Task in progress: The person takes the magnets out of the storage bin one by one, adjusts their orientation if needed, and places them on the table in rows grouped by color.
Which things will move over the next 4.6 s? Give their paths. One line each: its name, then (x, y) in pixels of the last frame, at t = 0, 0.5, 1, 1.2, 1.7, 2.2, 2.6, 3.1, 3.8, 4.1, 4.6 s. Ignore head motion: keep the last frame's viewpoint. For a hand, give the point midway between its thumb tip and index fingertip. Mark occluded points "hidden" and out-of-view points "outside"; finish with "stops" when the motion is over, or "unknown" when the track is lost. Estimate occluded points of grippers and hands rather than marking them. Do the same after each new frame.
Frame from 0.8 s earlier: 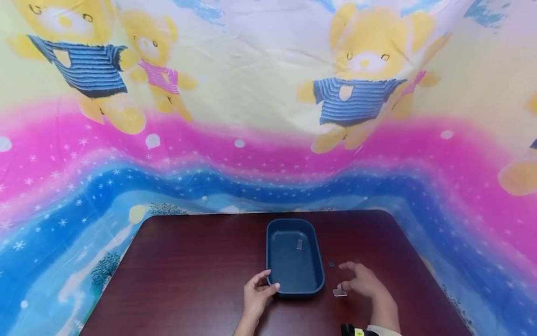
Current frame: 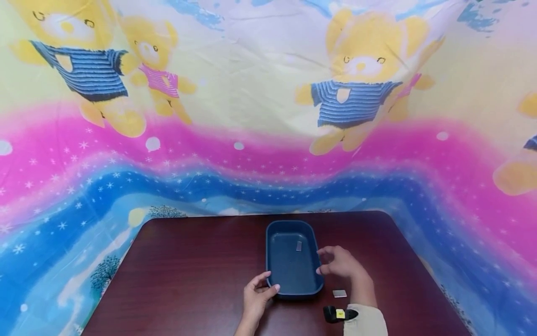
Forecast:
small rectangular silver magnet: (299, 246) (299, 246) (299, 246) (299, 246) (294, 246) (287, 248) (287, 251) (284, 254) stops
right hand: (320, 264) (306, 255) (299, 249) (298, 251) (296, 248) (291, 253) (291, 254) (290, 260) (292, 259) (291, 257) (286, 255)

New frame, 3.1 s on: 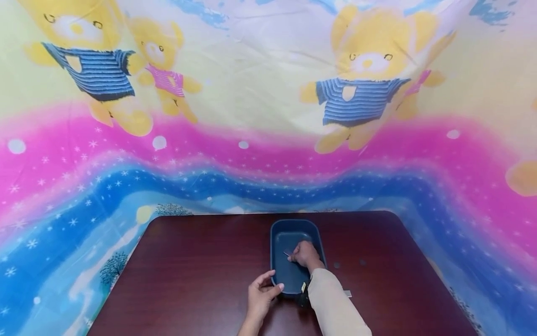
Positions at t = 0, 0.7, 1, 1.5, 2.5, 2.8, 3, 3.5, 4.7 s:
small rectangular silver magnet: (289, 254) (290, 256) (290, 255) (287, 253) (295, 261) (302, 262) (309, 263) (328, 265) (365, 280)
right hand: (295, 259) (297, 259) (296, 257) (291, 254) (300, 263) (307, 264) (314, 266) (332, 267) (370, 283)

